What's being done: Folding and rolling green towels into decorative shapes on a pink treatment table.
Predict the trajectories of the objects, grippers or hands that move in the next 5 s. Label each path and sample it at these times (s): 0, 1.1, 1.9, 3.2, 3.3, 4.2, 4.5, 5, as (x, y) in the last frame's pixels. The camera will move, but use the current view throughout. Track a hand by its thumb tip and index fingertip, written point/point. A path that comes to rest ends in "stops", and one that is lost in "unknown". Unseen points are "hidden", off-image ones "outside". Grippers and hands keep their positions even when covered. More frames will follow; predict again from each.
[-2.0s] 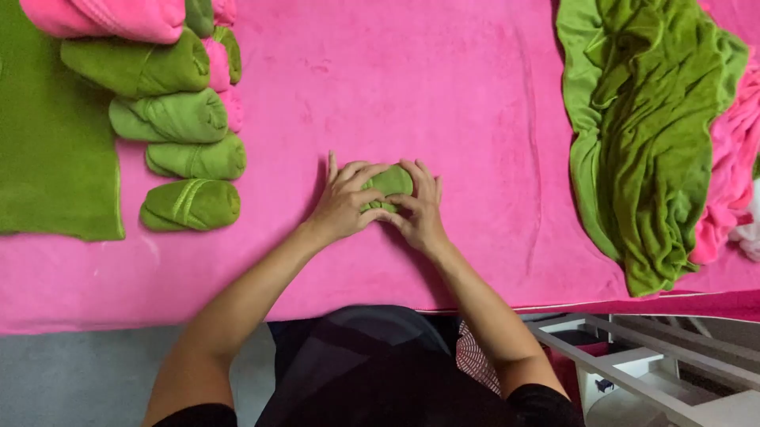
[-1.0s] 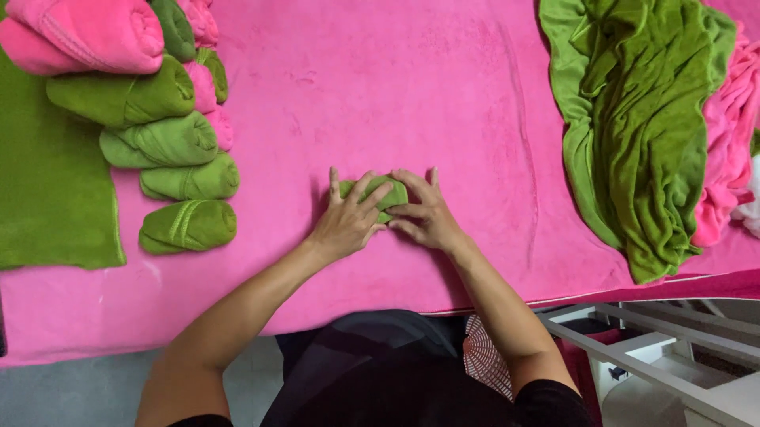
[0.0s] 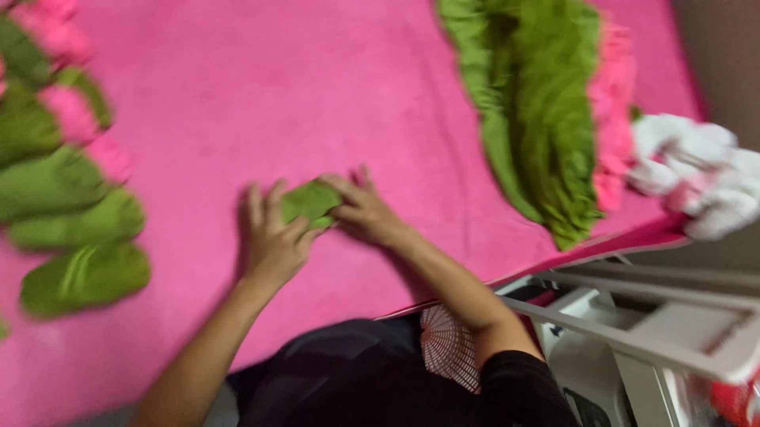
light green rolled towel: (303, 206) (306, 206) (308, 205) (291, 199) (301, 194) (282, 198) (308, 238) (277, 238)
left hand: (321, 227)/(303, 224) (319, 219)/(304, 223) (295, 230)/(304, 222) (313, 232)/(281, 172) (317, 219)/(298, 179) (248, 200)/(279, 185) (340, 269)/(298, 219) (231, 247)/(269, 222)
right hand: (325, 217)/(327, 209) (311, 232)/(322, 220) (314, 233)/(321, 219) (305, 165)/(306, 175) (313, 167)/(301, 174) (354, 204)/(329, 196) (379, 227)/(343, 201) (294, 330)/(337, 222)

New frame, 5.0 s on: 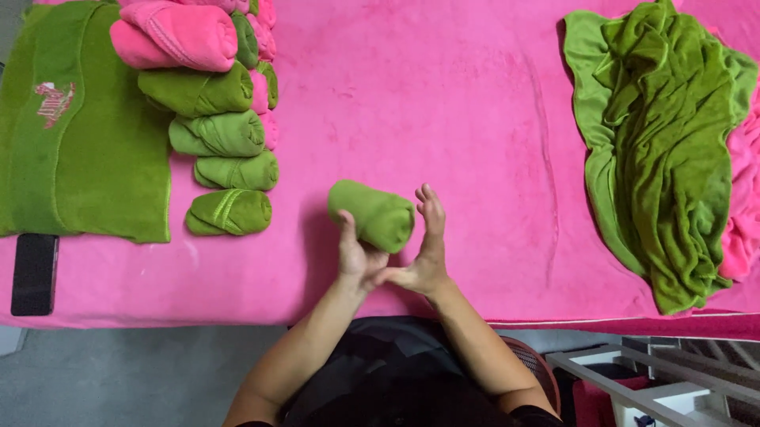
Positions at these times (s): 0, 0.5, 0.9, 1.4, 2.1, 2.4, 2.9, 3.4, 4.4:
light green rolled towel: (370, 216) (313, 242) (218, 175) (215, 183) stops
olive green towel: (677, 154) (677, 154) (677, 154) (677, 154) (677, 154) (698, 131) (690, 123) (394, 200) (446, 214)
left hand: (338, 206)/(369, 199) (313, 266)/(296, 243) (205, 184)/(207, 192) (236, 206)/(153, 196) (359, 257)/(349, 242) (353, 247)/(344, 237) (351, 248)/(347, 246) (387, 235)/(368, 231) (280, 105)/(289, 92)
right hand: (373, 283)/(431, 198) (380, 293)/(392, 218) (384, 235)/(386, 231) (385, 233)/(386, 230) (717, 195)/(707, 197) (704, 208)/(716, 216) (660, 176)/(666, 194) (427, 261)/(435, 262) (656, 145)/(645, 131)

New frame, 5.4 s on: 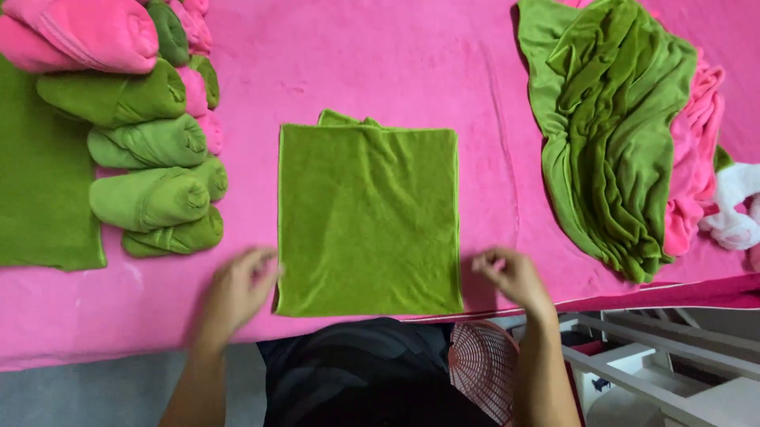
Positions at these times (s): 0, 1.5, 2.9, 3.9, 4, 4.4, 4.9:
olive green towel: (368, 221) (387, 216) (444, 97) (439, 198) (441, 199) (458, 248) outside
left hand: (275, 270)/(278, 256) (345, 128)/(345, 123) (272, 111)/(265, 113) (215, 155)/(202, 129) (217, 158)/(204, 132) (269, 162)/(242, 149) unknown
right hand: (478, 268)/(475, 265) (448, 150)/(448, 141) (614, 174)/(616, 175) (690, 237)/(724, 232) (691, 239)/(722, 235) (671, 190)/(693, 146) outside

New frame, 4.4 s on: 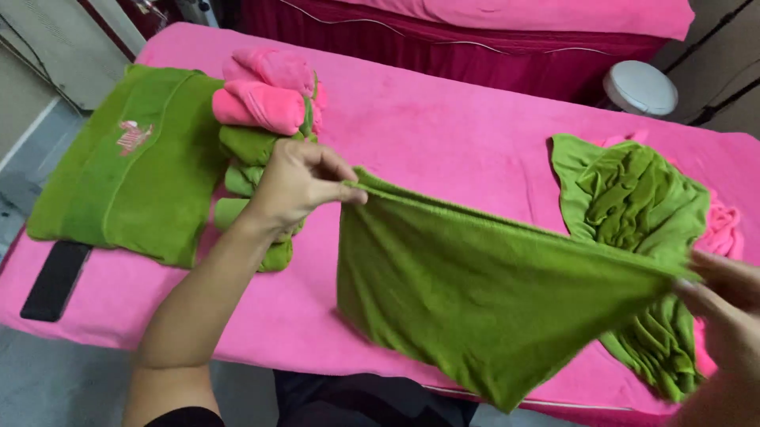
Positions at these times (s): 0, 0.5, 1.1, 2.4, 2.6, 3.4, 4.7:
olive green towel: (493, 291) (506, 104) (432, 224) stops
right hand: (683, 289)/(698, 255) (680, 137)/(679, 131) (509, 311)/(503, 312) (357, 288)/(360, 285) (356, 287)/(359, 286) (352, 286)/(357, 286) (495, 296)/(507, 303)

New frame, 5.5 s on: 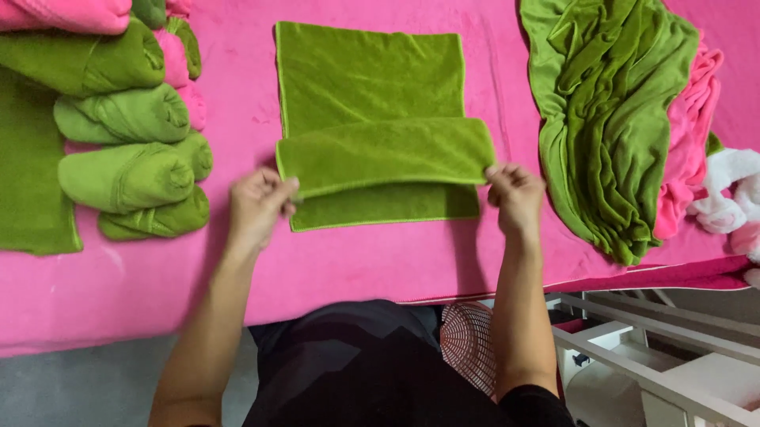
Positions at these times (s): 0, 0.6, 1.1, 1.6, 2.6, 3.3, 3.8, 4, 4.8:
olive green towel: (380, 136) (376, 130) (375, 129) (376, 131) (379, 134) (481, 18) (386, 168) (383, 157) (395, 176)
left hand: (296, 184)/(287, 189) (300, 222)/(291, 220) (300, 226)/(291, 225) (307, 225)/(295, 221) (292, 204)/(272, 174) outside (316, 260)/(321, 244) (338, 240)/(337, 220) (332, 79)/(315, 59)
right hand: (485, 171)/(490, 175) (472, 206)/(476, 210) (470, 208)/(475, 213) (461, 213)/(476, 208) (513, 199)/(529, 182) (734, 49)/(758, 29) (478, 236)/(486, 227) (476, 222)/(482, 212) (458, 81)/(466, 62)

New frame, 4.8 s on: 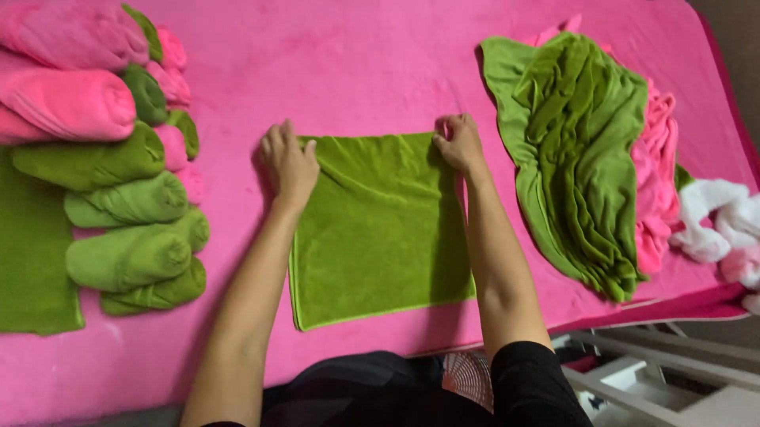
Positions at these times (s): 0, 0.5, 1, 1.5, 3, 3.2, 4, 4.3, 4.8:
olive green towel: (380, 228) (377, 214) (373, 222) (373, 222) (373, 222) (373, 222) (373, 222) (377, 226) (388, 203)
left hand: (316, 145)/(299, 128) (300, 130)/(287, 135) (335, 159)/(331, 150) (344, 164)/(322, 134) (366, 240)/(352, 202) (355, 268)/(340, 226) (279, 268)/(305, 259) (308, 180)/(317, 164) (293, 142)/(304, 132)
right hand: (434, 136)/(439, 119) (444, 119)/(447, 118) (409, 133)/(409, 130) (410, 146)/(425, 120) (411, 220)/(432, 192) (389, 251)/(411, 213) (292, 337)/(292, 333) (295, 329)/(299, 329) (417, 195)/(417, 165)

